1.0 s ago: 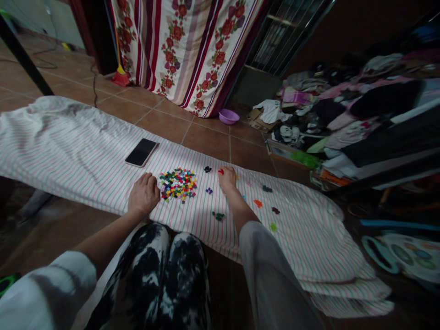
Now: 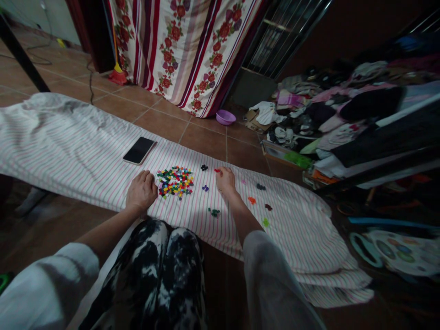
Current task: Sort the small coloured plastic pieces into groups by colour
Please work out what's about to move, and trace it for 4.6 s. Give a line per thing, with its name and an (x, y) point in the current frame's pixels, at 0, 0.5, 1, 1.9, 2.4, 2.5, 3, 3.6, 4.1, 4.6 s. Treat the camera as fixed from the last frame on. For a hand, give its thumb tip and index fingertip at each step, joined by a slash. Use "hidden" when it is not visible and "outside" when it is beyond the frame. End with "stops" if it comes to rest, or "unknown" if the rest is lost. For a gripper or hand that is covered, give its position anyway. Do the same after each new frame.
small red plastic piece: hidden hidden hidden (189, 184) (189, 183) (189, 183) (196, 177) (220, 171) hidden hidden
right hand: (219, 174)/(215, 170) (196, 183)/(191, 183) (194, 185)/(189, 184) (195, 187)/(189, 185) (195, 186)/(190, 186) (195, 187)/(190, 186) (199, 180)/(195, 177) (217, 173)/(218, 173) (219, 176)/(214, 176) (210, 178)/(205, 176)

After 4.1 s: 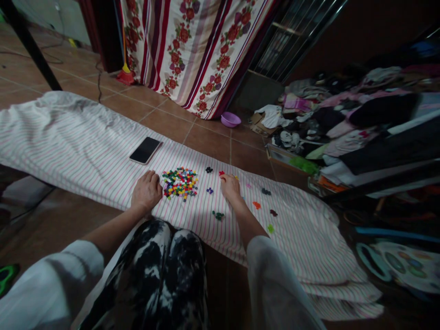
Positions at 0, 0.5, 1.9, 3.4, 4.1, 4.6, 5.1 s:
small dark grey plastic piece: hidden hidden (206, 184) (269, 194) hidden hidden hidden
right hand: (223, 179)/(218, 178) (215, 180)/(210, 179) (208, 188)/(204, 186) (268, 197)/(268, 193) (261, 195)/(260, 191) (220, 191)/(215, 188) (197, 196)/(192, 194)

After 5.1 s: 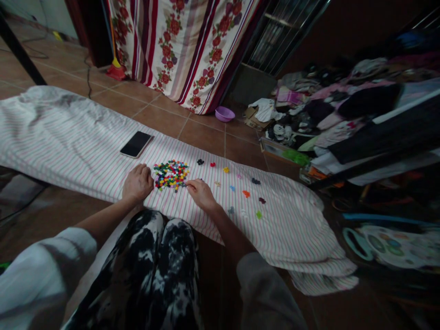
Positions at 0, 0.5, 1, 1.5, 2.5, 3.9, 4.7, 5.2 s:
small dark grey plastic piece: (185, 185) (184, 185) (184, 187) (187, 186) (221, 188) hidden hidden hidden
right hand: (190, 187)/(184, 185) (186, 189)/(183, 187) (188, 191)/(183, 189) (191, 189)/(186, 187) (225, 191)/(220, 189) unknown

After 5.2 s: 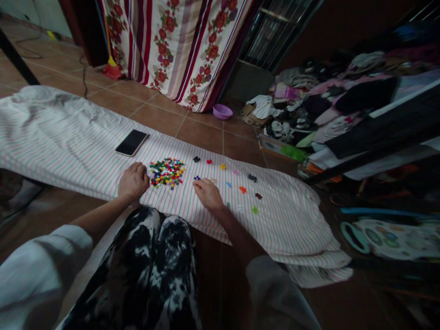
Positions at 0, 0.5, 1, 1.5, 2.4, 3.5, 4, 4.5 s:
small dark grey plastic piece: hidden hidden (178, 182) (182, 182) (219, 183) (256, 181) (261, 183) (260, 183)
right hand: (196, 186)/(192, 186) (180, 185)/(175, 183) (179, 186)/(179, 184) (184, 185)/(181, 184) (223, 186)/(218, 183) (258, 185)/(256, 182) (266, 187)/(262, 184) (264, 191)/(262, 181)

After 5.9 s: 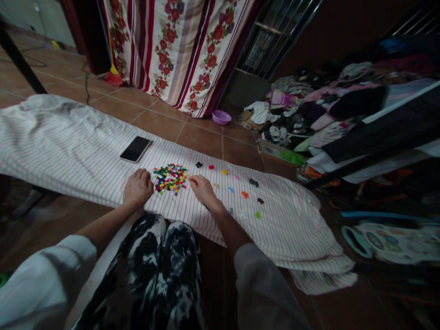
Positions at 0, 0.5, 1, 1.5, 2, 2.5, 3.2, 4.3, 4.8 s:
small dark grey plastic piece: hidden (185, 180) (186, 178) (192, 179) (216, 180) (250, 185) (259, 185) hidden hidden
right hand: (192, 182)/(187, 181) (187, 182)/(184, 181) (188, 181)/(186, 181) (194, 181)/(192, 181) (218, 183)/(216, 182) (250, 188)/(249, 187) (262, 189)/(260, 185) (208, 187)/(202, 186) (185, 190)/(181, 186)

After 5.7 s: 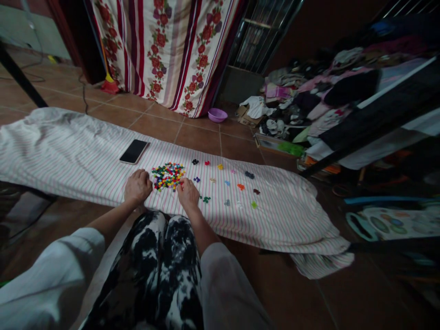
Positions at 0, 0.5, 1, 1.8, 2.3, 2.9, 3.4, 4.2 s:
small dark grey plastic piece: hidden hidden (179, 184) (181, 181) (205, 174) (238, 168) (254, 177) hidden
right hand: (181, 185)/(180, 183) (181, 185)/(180, 184) (181, 185)/(180, 182) (182, 184)/(181, 183) (204, 177)/(201, 175) (238, 167)/(238, 167) (254, 178)/(257, 176) (240, 177)/(239, 177)

